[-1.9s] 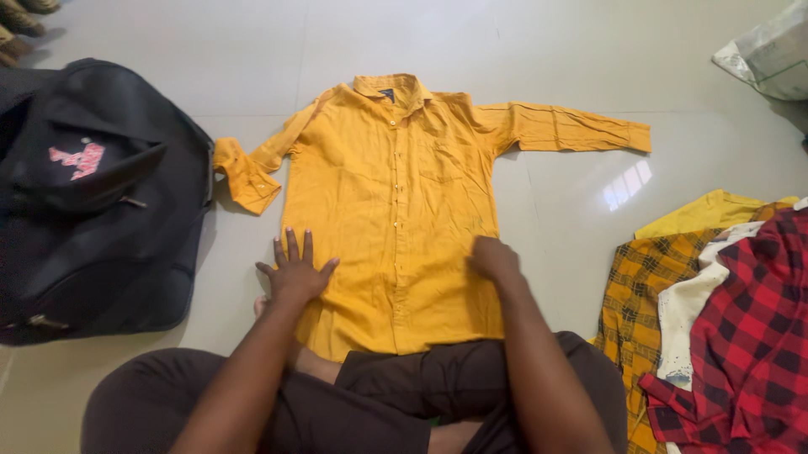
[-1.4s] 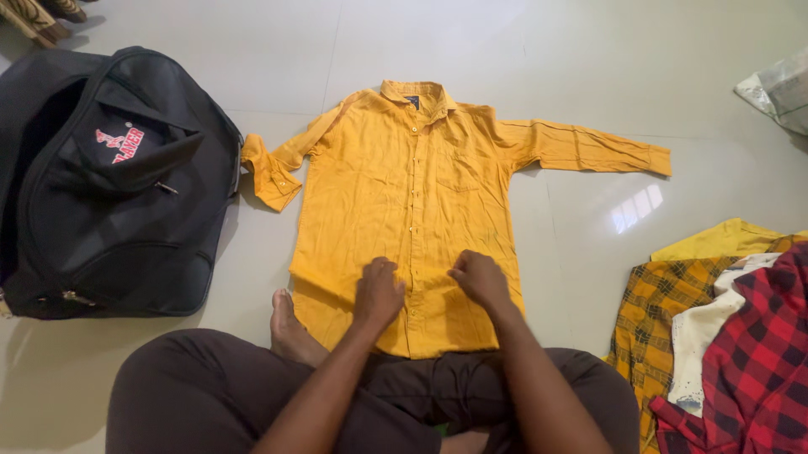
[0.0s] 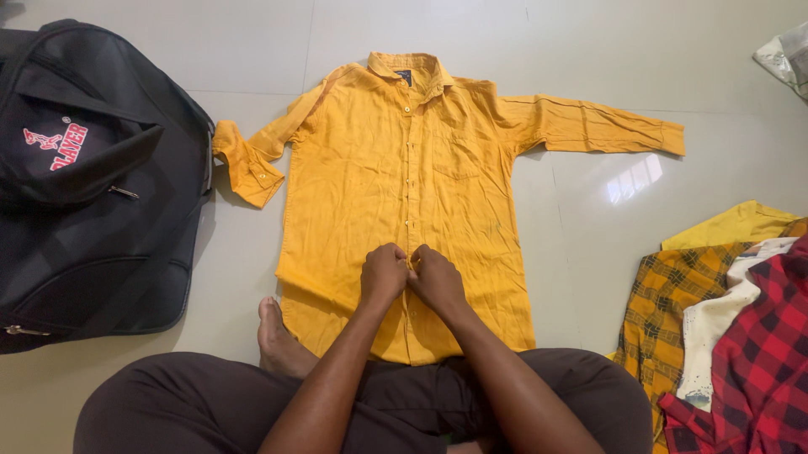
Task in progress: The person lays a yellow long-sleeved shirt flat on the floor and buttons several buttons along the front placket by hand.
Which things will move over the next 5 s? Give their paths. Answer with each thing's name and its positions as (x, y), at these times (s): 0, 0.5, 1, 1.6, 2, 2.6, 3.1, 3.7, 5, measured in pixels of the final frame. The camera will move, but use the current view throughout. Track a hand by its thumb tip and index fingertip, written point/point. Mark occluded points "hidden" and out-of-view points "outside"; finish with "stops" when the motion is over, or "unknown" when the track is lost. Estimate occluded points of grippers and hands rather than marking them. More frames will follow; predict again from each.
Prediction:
right hand: (410, 272)/(419, 260) (419, 264)/(425, 262) (425, 263)/(428, 259) (419, 261)/(413, 264) (416, 263)/(413, 262) (417, 256)/(418, 262) stops

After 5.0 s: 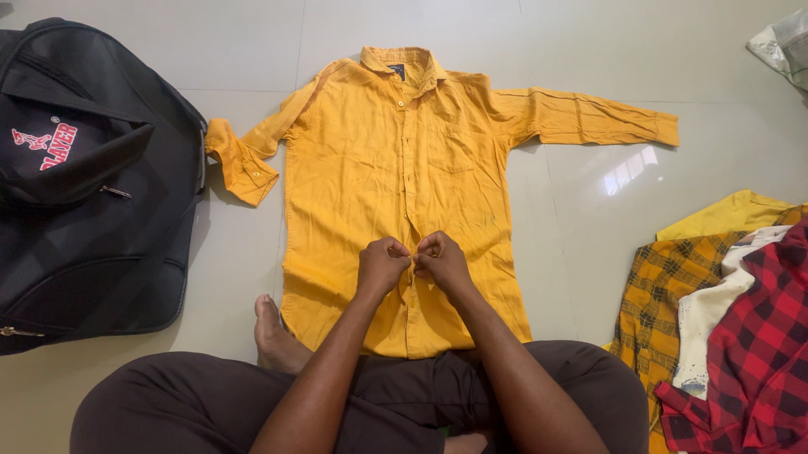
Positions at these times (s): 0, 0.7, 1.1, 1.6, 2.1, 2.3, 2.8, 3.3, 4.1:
yellow long-sleeved shirt: (403, 203) (403, 203) (402, 203) (403, 204) (403, 203) (403, 203) (403, 204) (410, 213) (409, 225)
left hand: (406, 259)/(402, 256) (406, 259)/(402, 256) (411, 254)/(405, 258) (404, 254)/(402, 255) (405, 251)/(399, 249) (407, 251)/(397, 244) (401, 260)/(393, 247) (416, 290)/(379, 245) (419, 315)/(378, 256)
right hand: (417, 256)/(422, 249) (416, 258)/(420, 246) (415, 257)/(421, 247) (413, 260)/(420, 251) (414, 257)/(416, 251) (414, 260)/(414, 252) (413, 262)/(415, 254) (447, 283)/(478, 226) (441, 285)/(456, 226)

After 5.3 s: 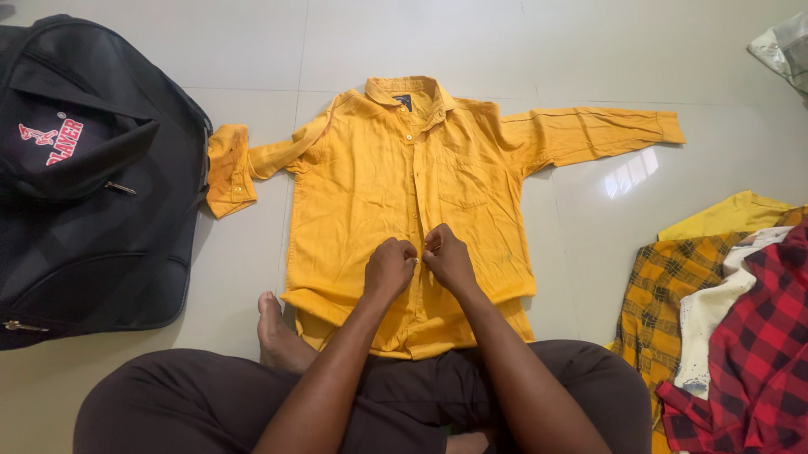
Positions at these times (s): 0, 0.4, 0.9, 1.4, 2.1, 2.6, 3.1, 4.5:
right hand: (426, 252)/(431, 241) (432, 253)/(426, 252) (429, 254)/(425, 251) (423, 248)/(422, 258) (420, 247)/(424, 260) (418, 253)/(419, 257) (424, 258)/(420, 257) (425, 255)/(434, 240)

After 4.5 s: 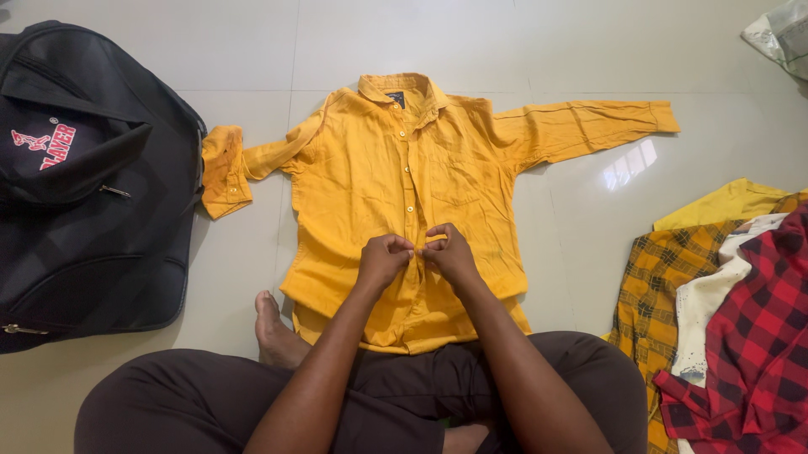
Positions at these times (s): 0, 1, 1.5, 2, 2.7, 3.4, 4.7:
left hand: (410, 252)/(409, 250) (410, 253)/(407, 250) (411, 250)/(408, 249) (411, 246)/(411, 249) (409, 247)/(405, 247) (410, 248)/(401, 236) (407, 310)/(363, 260)
right hand: (420, 252)/(429, 236) (423, 249)/(432, 239) (424, 248)/(429, 236) (420, 249)/(430, 241) (417, 253)/(417, 247) (418, 254)/(419, 247) (445, 300)/(476, 241)

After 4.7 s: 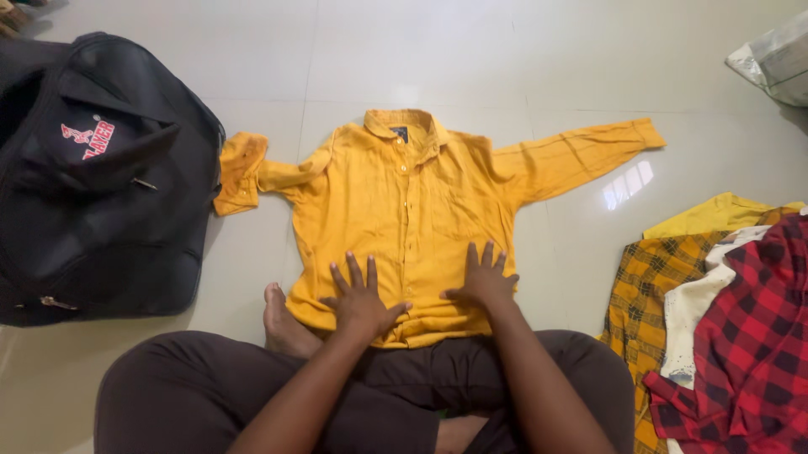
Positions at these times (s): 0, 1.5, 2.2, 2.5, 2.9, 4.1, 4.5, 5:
left hand: (408, 305)/(368, 259) (400, 246)/(399, 240) (411, 248)/(409, 247) stops
right hand: (445, 300)/(475, 245) (422, 251)/(416, 246) (422, 249)/(422, 247) (425, 249)/(421, 246) (421, 246)/(418, 256) (421, 249)/(425, 236) stops

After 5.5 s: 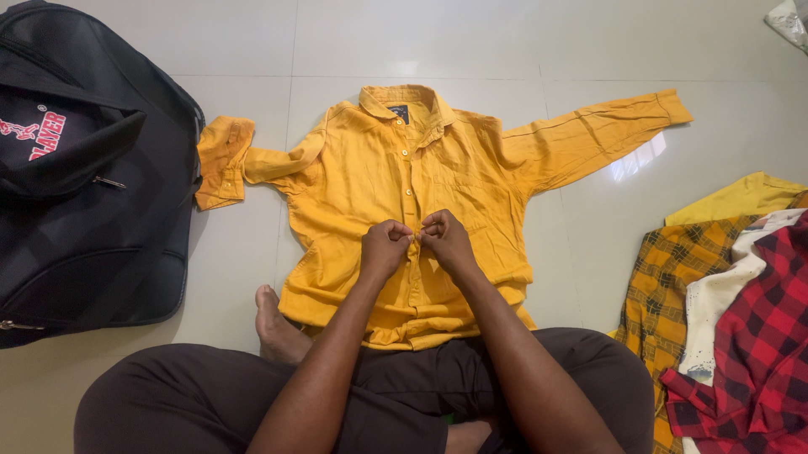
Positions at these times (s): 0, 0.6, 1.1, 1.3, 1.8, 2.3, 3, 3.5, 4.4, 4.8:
yellow long-sleeved shirt: (409, 214) (409, 214) (408, 215) (409, 214) (407, 214) (409, 216) (410, 228) (414, 248) (404, 246) (404, 248)
left hand: (410, 237)/(407, 234) (409, 236)/(407, 235) (410, 228)/(408, 234) (410, 231)/(407, 236) (408, 232)/(402, 230) (407, 234)/(403, 226) (395, 276)/(349, 234) (391, 323)/(355, 268) (412, 285)/(380, 248) (394, 253)/(390, 240)
right hand: (421, 235)/(426, 224) (421, 233)/(424, 225) (415, 236)/(424, 226) (413, 237)/(424, 227) (414, 240)/(415, 233) (415, 241)/(416, 234) (482, 267)/(505, 233) (489, 312)/(512, 266) (431, 246)/(444, 239) (408, 266)/(412, 244)

